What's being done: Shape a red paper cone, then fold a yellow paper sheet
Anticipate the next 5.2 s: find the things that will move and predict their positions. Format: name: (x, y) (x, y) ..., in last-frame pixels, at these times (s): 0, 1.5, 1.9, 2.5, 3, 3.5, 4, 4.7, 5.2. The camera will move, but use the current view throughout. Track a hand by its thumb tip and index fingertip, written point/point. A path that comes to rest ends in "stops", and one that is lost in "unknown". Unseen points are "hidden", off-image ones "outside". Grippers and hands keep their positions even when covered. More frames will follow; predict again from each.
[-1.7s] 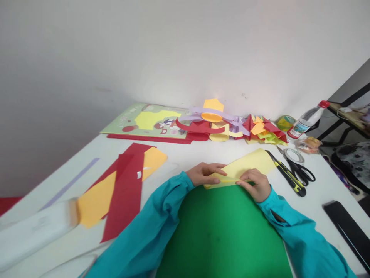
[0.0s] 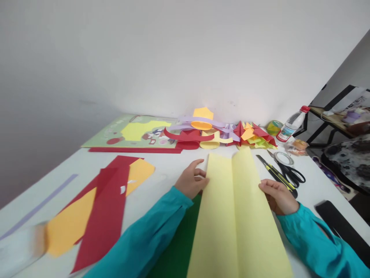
pale yellow paper sheet: (236, 215) (227, 193) (226, 196) (225, 196) (225, 197) (224, 197) (225, 198) (224, 201) (224, 201)
left hand: (215, 180)/(205, 162) (218, 175)/(221, 169) (218, 174)/(221, 167) (218, 175)/(222, 168) stops
right hand: (257, 186)/(258, 193) (237, 165)/(234, 161) (230, 175)/(225, 172) (228, 178)/(224, 178) (227, 180)/(224, 179) (228, 181)/(224, 181) (229, 182)/(223, 181) (228, 186)/(222, 183) (227, 187)/(221, 184)

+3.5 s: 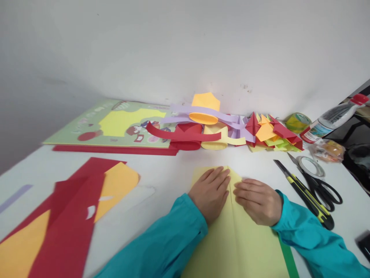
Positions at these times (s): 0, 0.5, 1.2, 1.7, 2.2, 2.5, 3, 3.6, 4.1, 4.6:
pale yellow paper sheet: (235, 226) (236, 229) (234, 232) stops
left hand: (227, 189)/(231, 177) (227, 190)/(234, 179) (229, 199)/(233, 179) (229, 198)/(233, 179) (229, 199)/(233, 182) (230, 197)/(231, 177) (229, 195)/(232, 178) (215, 175)/(199, 168) (212, 178)/(195, 167) (211, 176)/(212, 169)

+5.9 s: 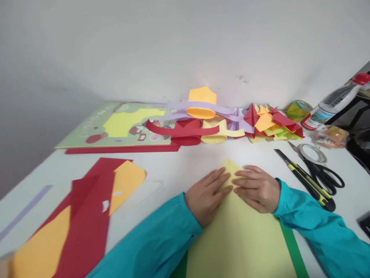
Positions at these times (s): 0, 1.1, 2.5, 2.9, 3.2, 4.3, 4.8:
right hand: (241, 196)/(234, 194) (241, 197)/(233, 193) (241, 196)/(234, 194) (241, 196)/(233, 193) (240, 196)/(232, 192) (229, 197)/(225, 167) (228, 192)/(226, 165)

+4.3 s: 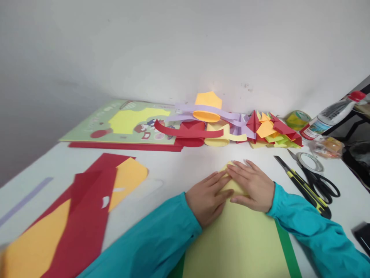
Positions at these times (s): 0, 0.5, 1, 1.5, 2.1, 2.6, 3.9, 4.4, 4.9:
right hand: (229, 200)/(226, 171) (229, 195)/(227, 169) (226, 194)/(225, 168) (232, 186)/(230, 165) unknown

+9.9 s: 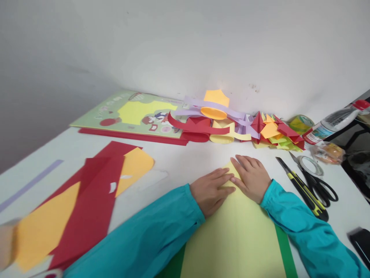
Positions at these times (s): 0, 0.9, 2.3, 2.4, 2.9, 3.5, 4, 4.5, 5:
left hand: (225, 195)/(235, 190) (225, 196)/(235, 190) (223, 196)/(238, 190) (223, 196)/(237, 190) (223, 195)/(234, 190) (224, 195)/(234, 189) (224, 195)/(234, 190) (225, 195)/(235, 191) (225, 209)/(234, 191)
right hand: (231, 178)/(231, 159) (231, 177)/(232, 159) (233, 190)/(236, 163) (235, 192)/(238, 165) (245, 203)/(247, 174) (259, 216)/(259, 186) (255, 183)/(250, 171) (233, 170)/(230, 159) (233, 169)/(230, 159)

